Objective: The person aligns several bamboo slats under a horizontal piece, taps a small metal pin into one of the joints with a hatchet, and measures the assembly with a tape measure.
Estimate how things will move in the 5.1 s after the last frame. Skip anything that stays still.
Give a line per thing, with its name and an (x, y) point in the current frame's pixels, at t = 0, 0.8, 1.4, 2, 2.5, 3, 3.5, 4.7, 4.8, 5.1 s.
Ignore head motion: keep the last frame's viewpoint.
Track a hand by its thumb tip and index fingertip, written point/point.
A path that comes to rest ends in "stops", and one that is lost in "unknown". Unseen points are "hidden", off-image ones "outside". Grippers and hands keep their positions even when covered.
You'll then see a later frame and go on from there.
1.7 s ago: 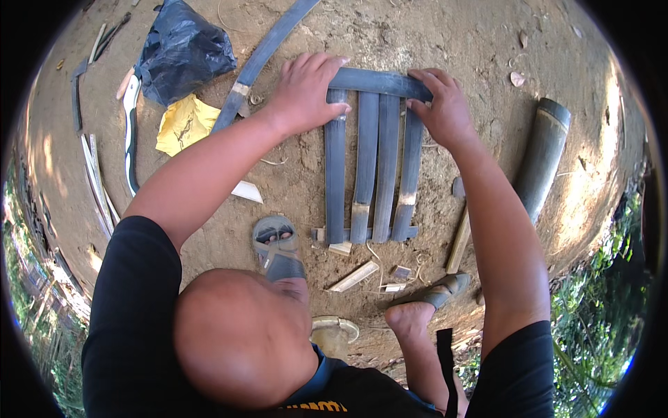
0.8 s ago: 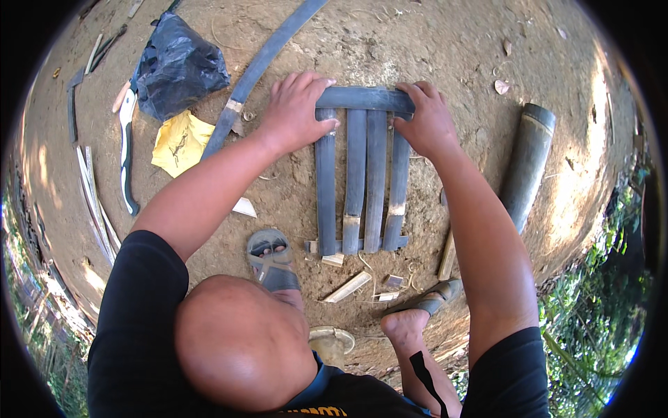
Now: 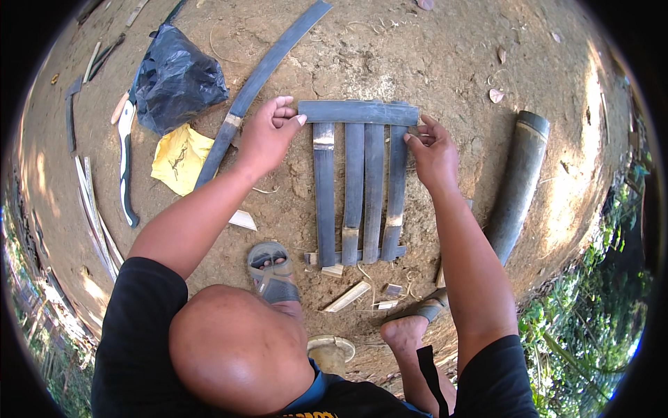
short bamboo crosspiece: (359, 112) (365, 116) (328, 257) (427, 217) (398, 144) (375, 118) (374, 114) stops
left hand: (302, 119)/(290, 102) (305, 120)/(304, 110) (304, 302)/(308, 288) (292, 168)/(285, 153) (337, 142)/(312, 81) (336, 145)/(320, 91) unknown
right hand: (406, 137)/(422, 118) (415, 139)/(424, 116) (323, 285)/(337, 251) (429, 236)/(435, 209) (397, 159)/(394, 128) (376, 134)/(365, 105) (376, 131)/(364, 102) unknown

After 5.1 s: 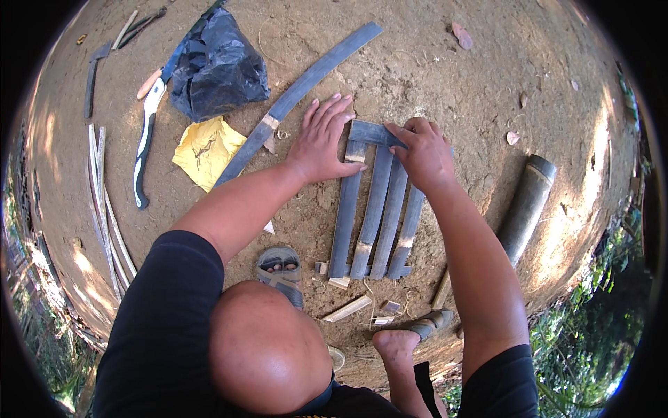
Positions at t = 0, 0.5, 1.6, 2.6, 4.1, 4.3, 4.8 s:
left hand: (360, 163)/(352, 114) (362, 163)/(352, 114) (360, 164)/(353, 112) (360, 162)/(352, 112) (357, 162)/(354, 115) (357, 181)/(360, 135) (359, 186)/(363, 135)
right hand: (396, 151)/(391, 125) (396, 150)/(390, 125) (396, 149)/(388, 123) (396, 150)/(388, 124) (393, 148)/(387, 126) (394, 150)/(388, 127) (394, 165)/(386, 132)

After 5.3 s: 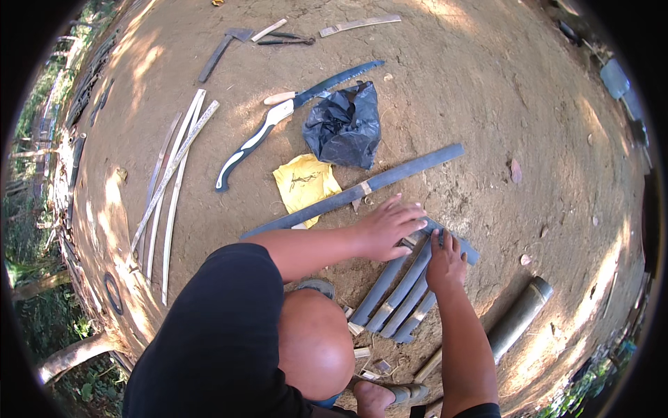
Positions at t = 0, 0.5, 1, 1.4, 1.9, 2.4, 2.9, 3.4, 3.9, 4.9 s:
black plastic bag of nails: (343, 125) (355, 132) (356, 134) (356, 136) (352, 134) stops
left hand: (408, 249)/(421, 211) (381, 182)/(388, 161) (368, 156)/(368, 155) (341, 153)/(339, 122) (342, 158)/(333, 130) (326, 155)/(327, 149) (354, 161)/(357, 157) (350, 154)/(354, 144) (345, 153)/(349, 152) (344, 135)/(347, 134)

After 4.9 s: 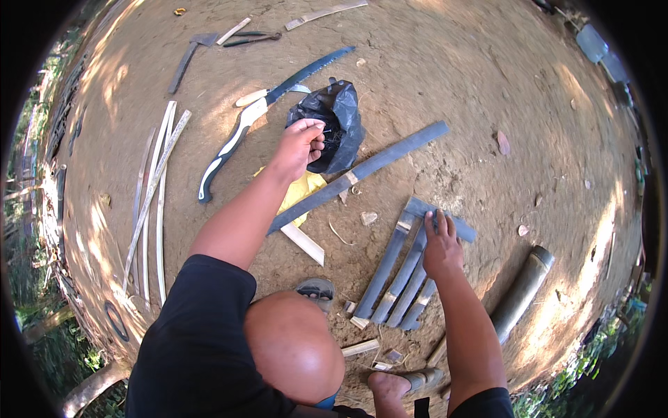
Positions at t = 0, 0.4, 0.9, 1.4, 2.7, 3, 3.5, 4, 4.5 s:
wooden-handled hatchet: (436, 351) (436, 351) (436, 351) (436, 351) (436, 351) (436, 351) (436, 351) (436, 351) (460, 323)
small metal nail: (328, 132) (345, 168) (366, 216) (384, 261) (415, 202) stops
left hand: (321, 127)/(323, 125) (350, 265)/(357, 269) (355, 297)/(363, 303) (377, 260)/(376, 257) (411, 201)/(409, 197) stops

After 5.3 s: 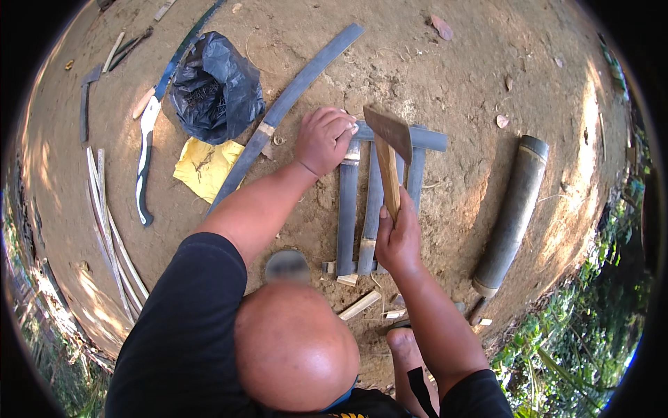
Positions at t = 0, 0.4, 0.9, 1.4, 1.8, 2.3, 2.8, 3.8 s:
short bamboo crosspiece: (401, 135) (399, 134) (392, 135) (395, 132) (400, 134) (383, 132) (397, 134) (398, 132)
wooden-handled hatchet: (388, 162) (376, 163) (403, 155) (414, 165) (383, 162) (389, 158) (368, 156) (426, 166)
right hand: (383, 208)/(393, 181) (383, 209)/(392, 181) (394, 200)/(406, 179) (395, 213)/(404, 197) (383, 212)/(395, 186) (387, 207)/(400, 177) (383, 207)/(394, 179) (388, 209)/(403, 179)

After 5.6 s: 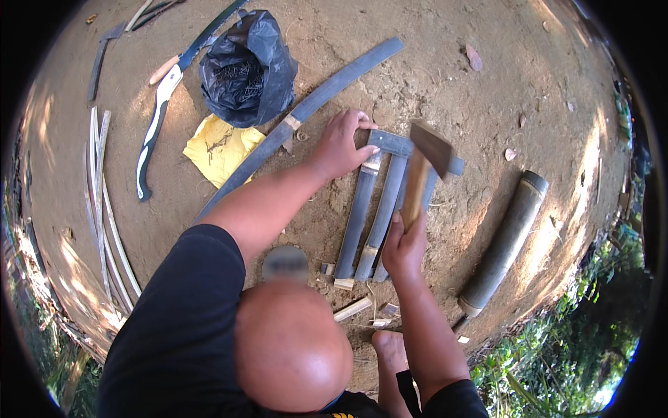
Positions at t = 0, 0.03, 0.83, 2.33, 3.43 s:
short bamboo crosspiece: (409, 148) (415, 150) stops
wooden-handled hatchet: (420, 172) (435, 187) (407, 170) (450, 217) (450, 217)
left hand: (373, 150)/(362, 120) (373, 150)/(362, 120) (371, 150)/(363, 119) (380, 149)/(373, 125) (312, 128)/(312, 116)
right hand: (393, 217)/(407, 199) (394, 218)/(407, 201) (401, 217)/(414, 194) (402, 273)/(428, 254) (409, 265)/(430, 245)

